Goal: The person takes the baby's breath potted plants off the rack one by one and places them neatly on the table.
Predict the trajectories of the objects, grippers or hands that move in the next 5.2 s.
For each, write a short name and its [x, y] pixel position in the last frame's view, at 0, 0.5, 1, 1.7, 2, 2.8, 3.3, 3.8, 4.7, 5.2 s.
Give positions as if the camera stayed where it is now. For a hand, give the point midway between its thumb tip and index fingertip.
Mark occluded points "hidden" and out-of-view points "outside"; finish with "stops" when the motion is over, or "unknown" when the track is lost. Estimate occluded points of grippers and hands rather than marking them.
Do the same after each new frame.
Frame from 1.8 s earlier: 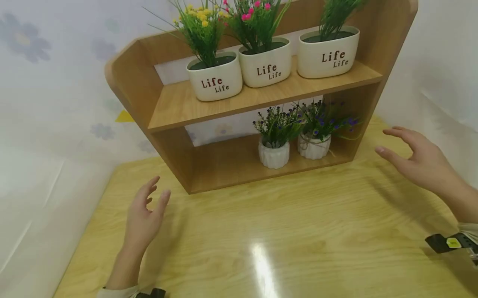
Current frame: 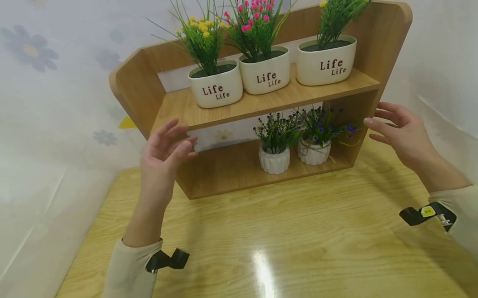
white oval pot with yellow flowers: [216, 83] [216, 83] [216, 83] [216, 83] [216, 83] [207, 87] [199, 101] [192, 142] [180, 193] [155, 210]
left hand: [185, 131] [184, 84] [196, 74] [206, 74] [206, 74] [195, 77] [187, 96] [180, 141] [171, 197] [148, 215]
right hand: [373, 114] [366, 110] stops

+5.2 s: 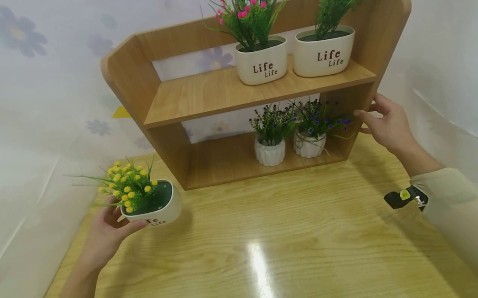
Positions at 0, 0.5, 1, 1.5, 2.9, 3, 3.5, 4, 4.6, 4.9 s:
white oval pot with yellow flowers: [150, 201] [128, 214] [118, 221] [113, 224] stops
left hand: [142, 207] [119, 214] [108, 220] [103, 224] [92, 236] [91, 242] [118, 256] [174, 224] [216, 172] [226, 139]

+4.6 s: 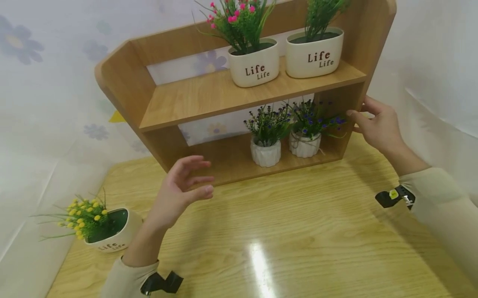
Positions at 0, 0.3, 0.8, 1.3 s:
left hand: [210, 173] [219, 141] [231, 91] [226, 57]

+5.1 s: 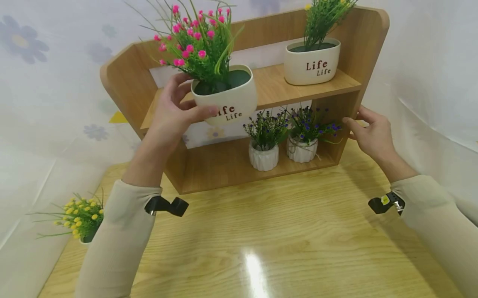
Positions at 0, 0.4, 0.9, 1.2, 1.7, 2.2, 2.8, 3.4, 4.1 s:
white oval pot with pink flowers: [224, 93] [215, 109] [198, 145] [189, 162] [178, 188] [172, 204] [169, 209] stops
left hand: [209, 87] [198, 105] [185, 147] [177, 165] [167, 191] [162, 210] [160, 215] stops

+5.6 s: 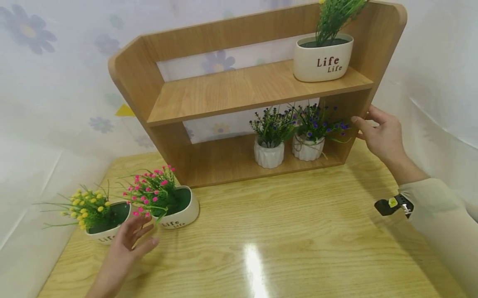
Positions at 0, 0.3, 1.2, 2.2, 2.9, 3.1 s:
left hand: [154, 225] [160, 239] [229, 217] [263, 151] [287, 109] unknown

